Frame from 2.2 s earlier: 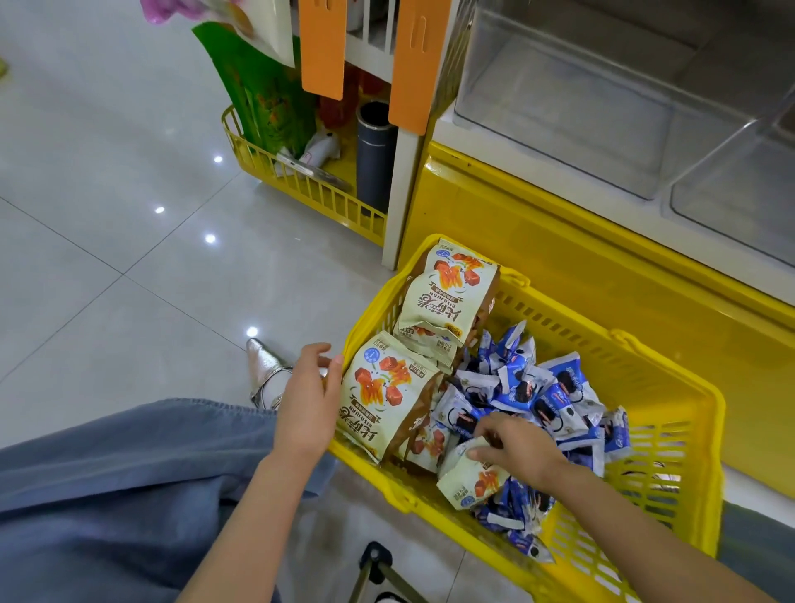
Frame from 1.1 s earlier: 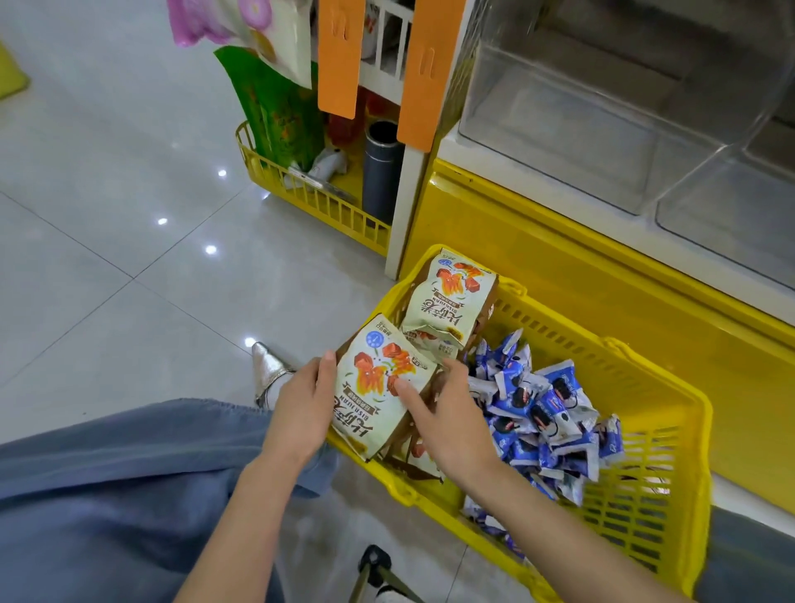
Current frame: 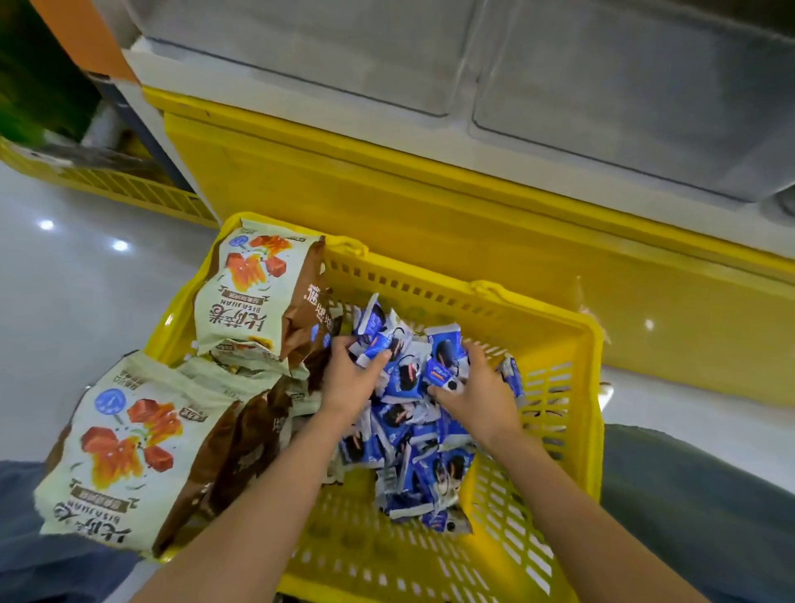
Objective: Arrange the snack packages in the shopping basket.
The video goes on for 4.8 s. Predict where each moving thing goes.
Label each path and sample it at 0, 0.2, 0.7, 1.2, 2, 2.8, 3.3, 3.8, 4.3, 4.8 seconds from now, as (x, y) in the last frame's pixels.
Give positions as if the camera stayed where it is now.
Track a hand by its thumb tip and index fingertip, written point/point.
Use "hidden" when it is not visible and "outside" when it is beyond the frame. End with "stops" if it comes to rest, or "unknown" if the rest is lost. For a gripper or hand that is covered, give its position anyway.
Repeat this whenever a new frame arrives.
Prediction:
bunch of small blue and white cookie packets: (416, 410) (418, 413) (427, 415) (413, 416) (417, 420) (421, 430) (417, 436) (418, 438) (426, 441) (422, 446)
left hand: (384, 349)/(361, 341) (371, 363)/(374, 362) (397, 445)/(400, 428) (393, 345)/(346, 326) (400, 393)/(390, 371) (398, 357)/(368, 325) (411, 339)/(368, 319) (428, 350)/(410, 330) (479, 431)/(460, 382) (375, 416)/(343, 379)
right hand: (428, 384)/(465, 337) (421, 410)/(457, 356) (444, 496)/(449, 461) (409, 364)/(441, 330) (416, 424)/(427, 384) (433, 378)/(463, 349) (433, 348)/(459, 357) (434, 339)/(453, 343) (452, 384)/(483, 354) (415, 417)/(422, 389)

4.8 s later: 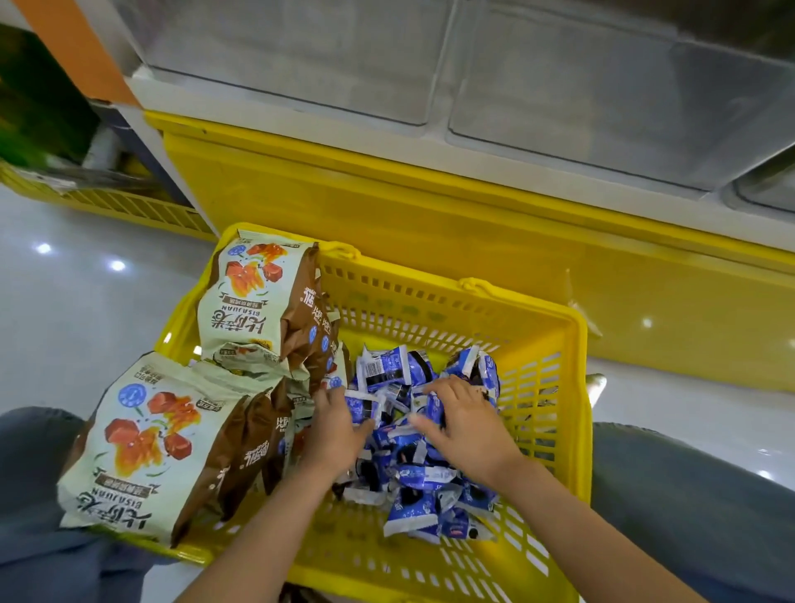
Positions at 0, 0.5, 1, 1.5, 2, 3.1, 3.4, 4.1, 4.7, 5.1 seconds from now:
bunch of small blue and white cookie packets: (420, 441) (431, 435) (429, 431) (436, 434) (423, 430) (424, 426) (440, 426) (438, 414) (410, 457) (419, 424)
left hand: (373, 414)/(341, 380) (405, 379)/(377, 348) (423, 464)/(410, 427) (419, 441)/(415, 431) (373, 358)/(378, 373) (361, 392)/(358, 400) (431, 345)/(432, 334) (329, 537)/(321, 531) (356, 459)/(344, 439) (325, 434)/(321, 411)
right hand: (411, 411)/(418, 385) (456, 345)/(483, 340) (412, 468)/(416, 411) (469, 373)/(486, 349) (399, 393)/(410, 356) (429, 393)/(432, 382) (498, 344)/(505, 333) (355, 499)/(358, 474) (359, 434)/(354, 432) (364, 418)/(360, 355)

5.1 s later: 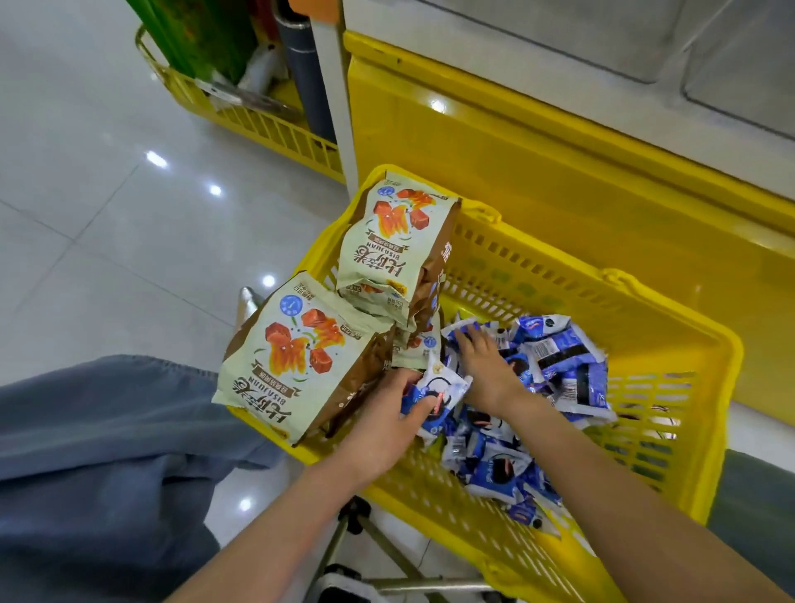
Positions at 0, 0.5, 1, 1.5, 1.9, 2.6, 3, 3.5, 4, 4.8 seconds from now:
bunch of small blue and white cookie packets: (515, 404) (513, 410) (513, 405) (515, 406) (510, 397) (511, 414) (509, 414) (534, 418) (513, 412) (526, 413)
left hand: (432, 388)/(426, 365) (435, 388)/(429, 366) (433, 389)/(429, 371) (505, 362)/(489, 340) (546, 434)/(550, 420) (459, 368)/(456, 366) (489, 357)/(485, 364) (536, 343)/(527, 353) (316, 251)/(319, 230) (311, 267)/(303, 260)
right hand: (451, 383)/(459, 322) (454, 375)/(467, 317) (458, 384)/(463, 338) (592, 352)/(601, 336) (551, 424)/(543, 396) (467, 424)/(467, 391) (552, 374)/(568, 347) (527, 387)/(526, 380) (564, 343)/(581, 311) (452, 329)/(460, 314)

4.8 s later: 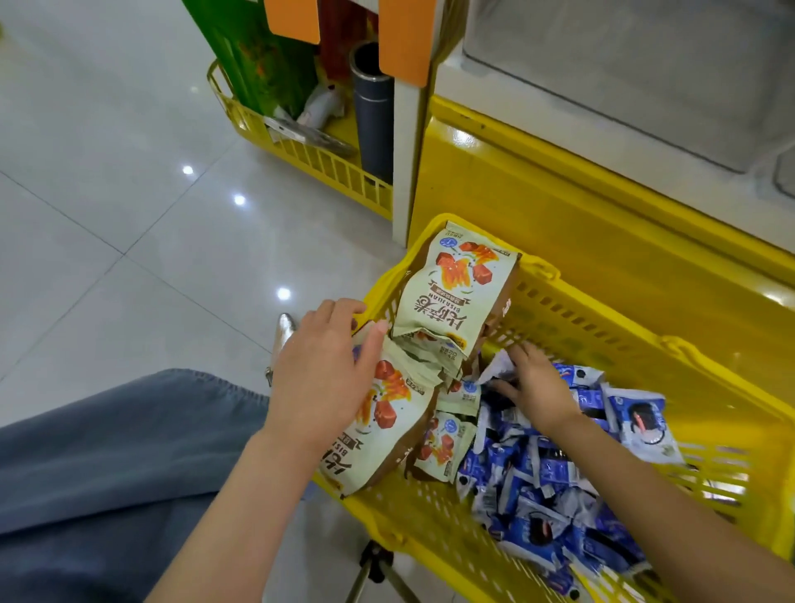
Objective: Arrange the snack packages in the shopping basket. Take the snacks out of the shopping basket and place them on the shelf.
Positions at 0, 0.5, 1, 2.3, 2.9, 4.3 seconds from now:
cream and brown pizza roll snack bag: (373, 410) (394, 440) (482, 461) (292, 263) (269, 247) hidden
cream and brown pizza roll snack bag: (456, 286) (456, 286) (456, 286) (470, 284) (471, 268) outside
bunch of small blue and white cookie packets: (559, 466) (557, 456) (552, 420) stops
left hand: (381, 318)/(366, 305) (416, 377)/(377, 351) (397, 355)/(399, 351) (319, 262)/(281, 227) (289, 238)/(248, 224) unknown
right hand: (494, 376)/(502, 361) (530, 503)/(534, 476) (501, 545)/(499, 442) (461, 304)/(466, 321) (486, 280)/(539, 251) outside

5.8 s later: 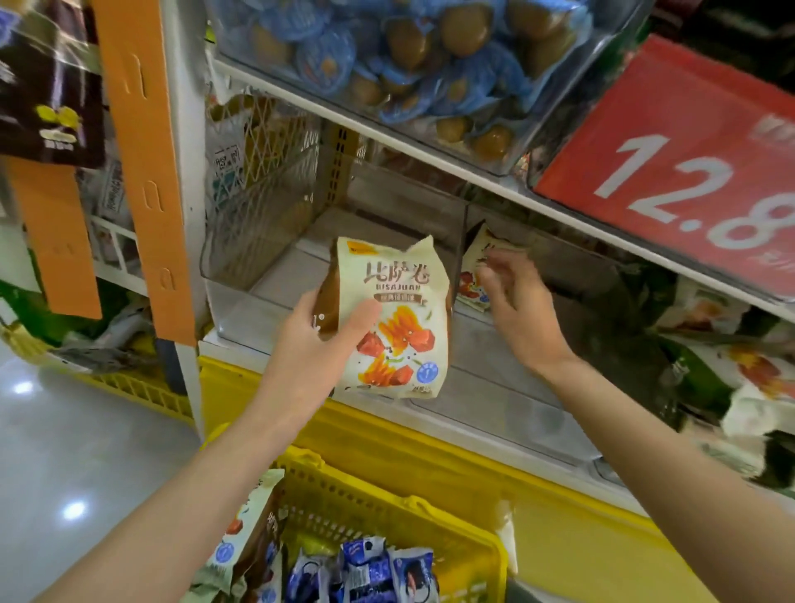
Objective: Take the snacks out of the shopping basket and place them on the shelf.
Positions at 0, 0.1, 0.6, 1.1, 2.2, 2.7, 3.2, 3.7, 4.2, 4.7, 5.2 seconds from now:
cream and brown pizza roll snack bag: (389, 318) (405, 361) (535, 419) (588, 309) (548, 294) stops
cream and brown pizza roll snack bag: (229, 521) (229, 521) (229, 521) (229, 521) (229, 521) (229, 521) (229, 521) (229, 521) (230, 511) outside (40, 560)
left hand: (378, 301)/(366, 287) (382, 323)/(390, 319) (574, 387)/(551, 363) (509, 380)/(500, 378) (484, 388)/(493, 385) (496, 394)/(502, 370) (298, 509)/(306, 489) outside/(107, 579) outside/(78, 589) outside/(136, 591) (6, 602)/outside
right hand: (480, 266)/(484, 252) (483, 285)/(478, 264) (568, 450)/(557, 376) (586, 300)/(625, 291) (538, 297)/(563, 251) (515, 338)/(532, 307) (399, 549)/(401, 512) (233, 566)/(270, 540) (222, 514)/(237, 518) outside/(195, 597) outside

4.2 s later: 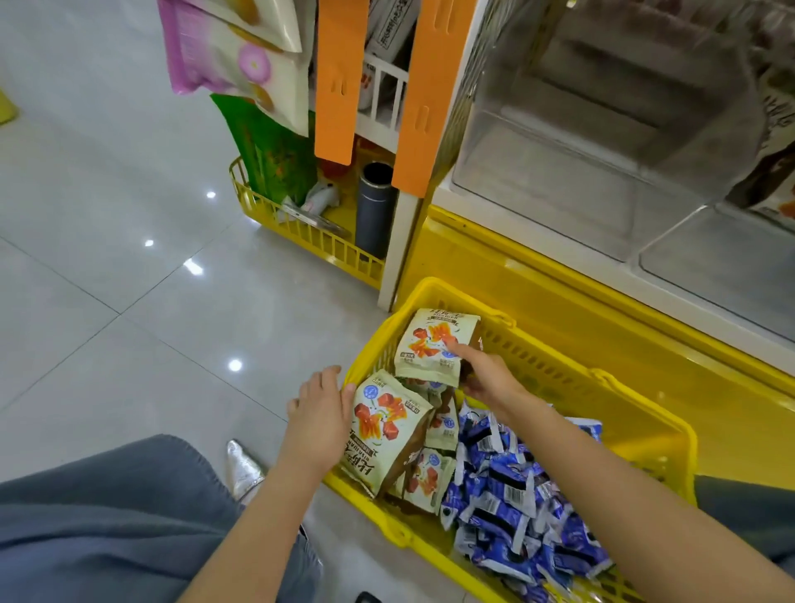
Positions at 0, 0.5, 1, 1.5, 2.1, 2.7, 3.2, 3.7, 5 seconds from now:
cream and brown pizza roll snack bag: (437, 346) (442, 376) (361, 325) (365, 330) (470, 383) (589, 326) (731, 233) (684, 155) (693, 223)
cream and brown pizza roll snack bag: (383, 429) (383, 429) (378, 431) (424, 414) (566, 381) (724, 394) outside outside outside
left hand: (350, 381)/(342, 371) (451, 379)/(436, 357) (370, 334)/(342, 321) (385, 342)/(342, 328) (513, 396)/(461, 369) (616, 335)/(578, 312) (736, 257)/(715, 222) (657, 130)/(650, 137) (662, 186)/(682, 193)
right hand: (443, 341)/(444, 352) (473, 400)/(462, 378) (383, 426)/(407, 424) (449, 408)/(460, 411) (592, 413)/(588, 393) (685, 444)/(679, 396) outside outside outside/(789, 119)

